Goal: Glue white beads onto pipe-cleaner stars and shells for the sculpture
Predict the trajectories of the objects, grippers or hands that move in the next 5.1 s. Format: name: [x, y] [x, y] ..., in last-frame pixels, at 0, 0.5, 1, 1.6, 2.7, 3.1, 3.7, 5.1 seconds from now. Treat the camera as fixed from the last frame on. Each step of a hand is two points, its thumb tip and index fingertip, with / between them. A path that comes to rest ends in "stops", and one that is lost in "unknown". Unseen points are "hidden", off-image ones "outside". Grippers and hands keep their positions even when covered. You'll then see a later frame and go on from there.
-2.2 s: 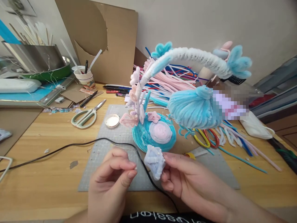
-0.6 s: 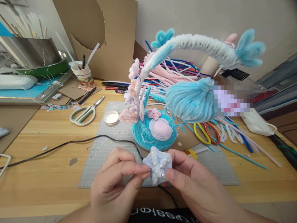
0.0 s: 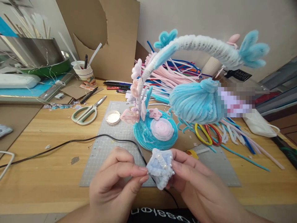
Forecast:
right hand: [168, 158]/[163, 160] [168, 158]/[164, 161] [164, 160]/[161, 165] [164, 167]/[161, 163] [167, 171]/[163, 168] [166, 166]/[161, 166] [163, 174]/[160, 169] [161, 174]/[159, 166]

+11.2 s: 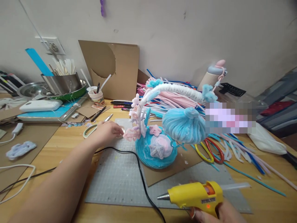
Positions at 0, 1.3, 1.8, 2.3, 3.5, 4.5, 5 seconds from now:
yellow hot glue gun: hidden hidden hidden [199, 190] [191, 190] [191, 193] [190, 192]
small white bead: hidden hidden hidden [141, 180] [146, 186] [149, 191] [149, 190]
left hand: [124, 135]/[124, 137] [125, 134]/[124, 134] [122, 130]/[121, 132] [139, 182]/[136, 180] [149, 189]/[146, 186] [151, 196]/[146, 190] [151, 193]/[146, 189]

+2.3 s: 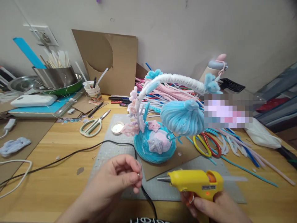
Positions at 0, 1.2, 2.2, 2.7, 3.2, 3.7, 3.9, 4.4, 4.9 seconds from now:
yellow hot glue gun: [197, 183] [190, 184] [190, 187] [189, 186] [190, 188] [190, 186] [192, 186] [194, 181] [185, 180]
small white bead: [139, 175] [144, 181] [147, 185] [147, 185] [147, 185] [147, 184] [146, 184] [141, 164] [139, 164]
left hand: [137, 177]/[134, 175] [147, 184]/[144, 180] [149, 190]/[144, 185] [149, 188]/[144, 184] [149, 189]/[143, 185] [149, 189]/[142, 185] [149, 188]/[143, 184] [142, 166]/[137, 166] [141, 165]/[136, 166]
right hand: [189, 198]/[182, 199] [179, 205]/[177, 190] [178, 208]/[170, 188] [181, 205]/[174, 190] [181, 206]/[175, 190] [180, 205]/[175, 198] [186, 206]/[179, 203] [195, 181]/[191, 201] [166, 160]/[166, 142]

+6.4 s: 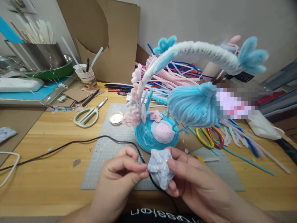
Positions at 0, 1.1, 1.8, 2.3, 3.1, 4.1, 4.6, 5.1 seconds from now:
pale blue pipe-cleaner star: [161, 168] [162, 170] [161, 168] [161, 170] [155, 163] [161, 132] stops
yellow hot glue gun: [200, 159] [200, 159] [200, 159] [200, 159] [200, 159] [200, 159] [200, 159] [197, 168]
left hand: [149, 170]/[145, 171] [153, 176]/[148, 172] [147, 170]/[148, 173] [145, 171]/[147, 175] [143, 166]/[145, 166] [128, 162]/[132, 162] [129, 161]/[134, 160] [108, 123]/[108, 117]
right hand: [167, 160]/[166, 162] [167, 167]/[163, 165] [167, 166]/[163, 165] [167, 168]/[162, 165] [163, 153]/[160, 153] [166, 136]/[166, 132] [161, 143]/[161, 132] [203, 176]/[204, 179]

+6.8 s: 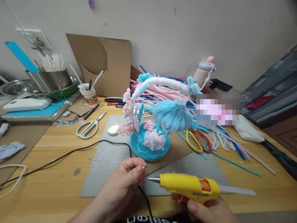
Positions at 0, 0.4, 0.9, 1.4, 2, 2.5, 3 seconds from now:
yellow hot glue gun: hidden [188, 180] [183, 180] stops
small white bead: [143, 167] [144, 170] [142, 174] [144, 176] stops
left hand: [144, 166]/[145, 169] [144, 169]/[144, 170] [142, 172]/[143, 176] [144, 176]/[143, 176] [144, 177]/[144, 177] stops

